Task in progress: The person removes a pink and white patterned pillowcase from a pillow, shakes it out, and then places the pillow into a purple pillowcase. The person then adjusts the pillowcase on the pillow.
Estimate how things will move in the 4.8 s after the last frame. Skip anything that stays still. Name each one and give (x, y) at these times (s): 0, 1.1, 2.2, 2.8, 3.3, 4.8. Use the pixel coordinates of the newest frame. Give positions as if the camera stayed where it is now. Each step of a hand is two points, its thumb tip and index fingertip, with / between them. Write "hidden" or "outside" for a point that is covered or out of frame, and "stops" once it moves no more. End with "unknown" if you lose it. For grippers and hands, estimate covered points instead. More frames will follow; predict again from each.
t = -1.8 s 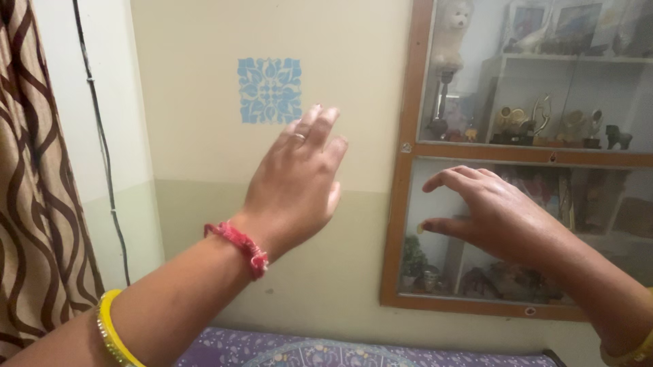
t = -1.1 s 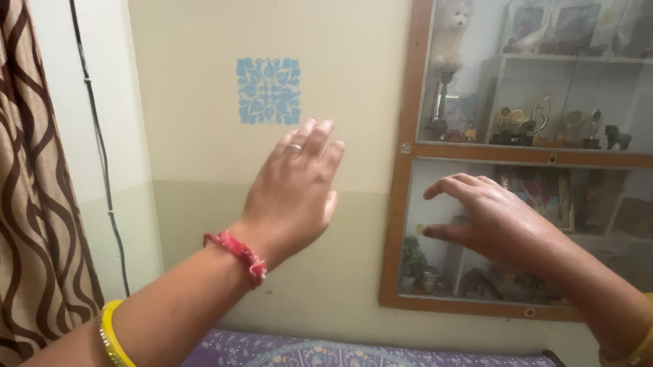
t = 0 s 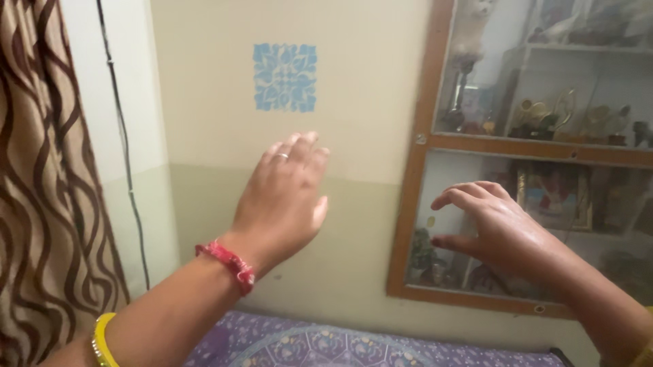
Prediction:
left hand: (322, 197)/(321, 150) outside/(117, 347) outside outside unknown
right hand: (431, 246)/(435, 205) (299, 366)/(302, 313) outside outside outside outside

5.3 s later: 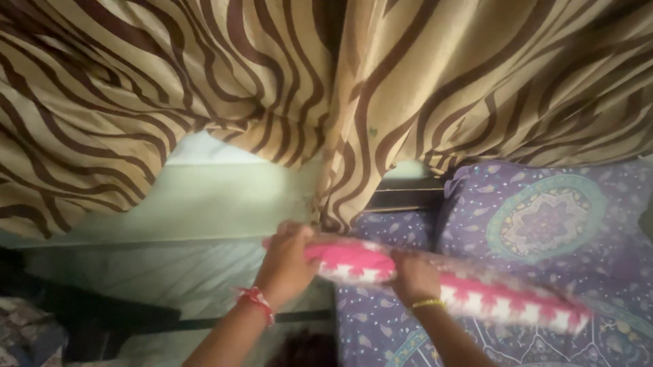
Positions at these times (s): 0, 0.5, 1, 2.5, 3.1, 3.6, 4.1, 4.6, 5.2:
pink and white patterned pillowcase: (428, 280) (415, 311) (347, 295) (277, 306) (477, 315) (561, 349) outside outside outside
left hand: (319, 256)/(313, 235) (293, 261)/(288, 276) (241, 284)/(254, 292) outside outside outside outside outside outside
right hand: (381, 284)/(389, 256) (391, 333)/(400, 294) (367, 332)/(364, 324) outside outside outside outside outside outside

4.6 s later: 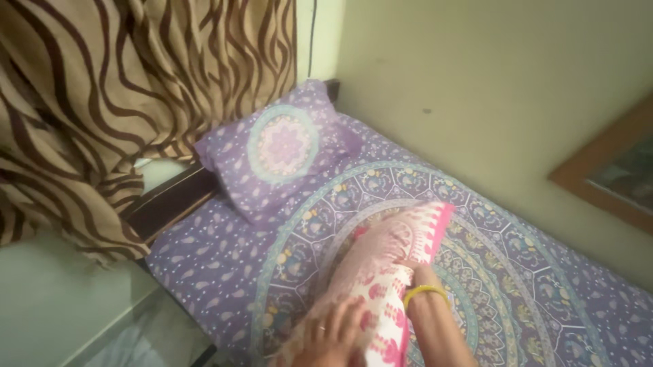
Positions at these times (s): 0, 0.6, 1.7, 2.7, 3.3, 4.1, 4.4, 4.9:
pink and white patterned pillowcase: (377, 280) (391, 269) (411, 256) (418, 255) (443, 262) (442, 246) (440, 246) (437, 245)
left hand: (355, 339)/(360, 297) (427, 210)/(433, 208) (471, 231)/(476, 203) (393, 217)/(420, 206) (448, 232)/(469, 210) (462, 267)/(475, 265) (472, 286)/(487, 276) (486, 285)/(480, 280)
right hand: (396, 262)/(398, 264) (460, 224)/(468, 222) (487, 225)/(480, 220) (510, 238)/(496, 244) (530, 277)/(510, 272) (511, 293)/(508, 277) (495, 299)/(505, 276) (496, 300)/(503, 278)

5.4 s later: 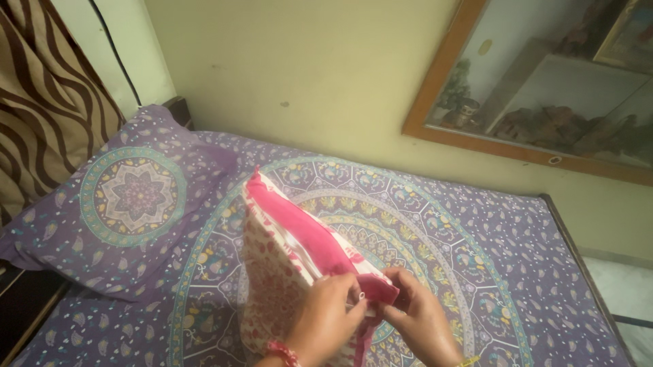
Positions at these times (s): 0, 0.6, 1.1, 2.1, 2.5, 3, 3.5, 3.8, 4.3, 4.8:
pink and white patterned pillowcase: (304, 277) (305, 276) (319, 289) (319, 286) (323, 288) (326, 296) (320, 301) (316, 304) stops
left hand: (363, 300)/(353, 298) (353, 286)/(345, 288) (303, 257)/(296, 260) (316, 261)/(309, 263) (298, 243)/(290, 249) (287, 233)/(281, 242) (297, 252)/(285, 256) (285, 249)/(275, 255) (255, 229)/(251, 239) (253, 209)/(249, 214)
right hand: (375, 305)/(376, 279) (380, 302)/(378, 282) (387, 298)/(385, 278) (343, 274)/(350, 275) (352, 281)/(357, 278) (372, 282)/(379, 267) (311, 263)/(325, 259) (311, 269)/(324, 268) (337, 263)/(335, 264) (347, 263)/(344, 262)

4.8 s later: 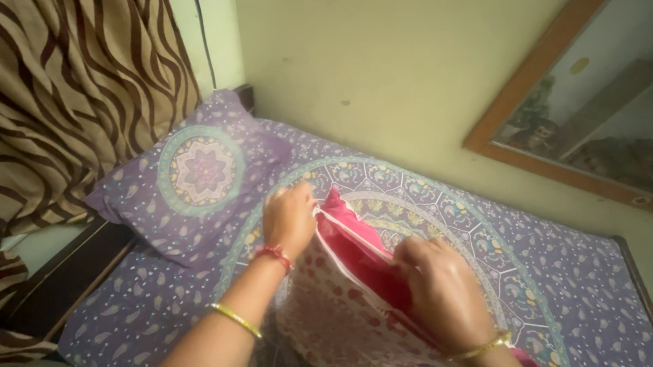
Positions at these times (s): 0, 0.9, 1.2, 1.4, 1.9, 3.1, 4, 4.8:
pink and white patterned pillowcase: (362, 301) (367, 314) (372, 320) (363, 318) (363, 318) (367, 330) (374, 337) (367, 327)
red patterned pillow: (372, 270) (401, 278) (390, 285) (382, 291) (394, 277) (386, 288) (401, 285) (390, 277)
left hand: (314, 199)/(309, 203) (350, 230)/(341, 220) (332, 226)/(326, 231) (325, 225)/(322, 226) (318, 227)/(306, 230) (309, 256)/(305, 252) (371, 275)/(380, 259) (428, 325)/(439, 285)
right hand: (405, 265)/(401, 263) (422, 213)/(426, 209) (393, 233)/(400, 225) (355, 265)/(359, 246) (350, 277)/(354, 241) (358, 284)/(355, 264) (415, 296)/(416, 270) (499, 312)/(485, 309)

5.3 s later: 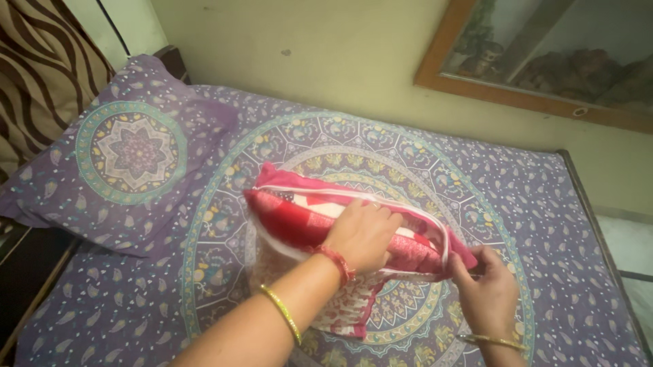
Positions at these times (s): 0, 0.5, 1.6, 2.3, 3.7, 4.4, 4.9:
pink and white patterned pillowcase: (332, 280) (332, 288) (324, 294) (313, 296) (314, 311) (312, 297) (308, 290)
red patterned pillow: (342, 229) (343, 233) (329, 226) (365, 243) (333, 288) (366, 234) (337, 228)
left hand: (384, 253)/(391, 229) (376, 241)/(388, 232) (360, 254)/(362, 209) (274, 225)/(281, 201) (262, 239)/(263, 239) (302, 217)/(307, 190) (405, 243)/(412, 229)
right hand: (453, 259)/(463, 260) (448, 272)/(444, 277) (367, 264)/(368, 226) (285, 239)/(294, 198) (316, 272)/(324, 252) (390, 264)/(396, 214) (411, 254)/(405, 230)

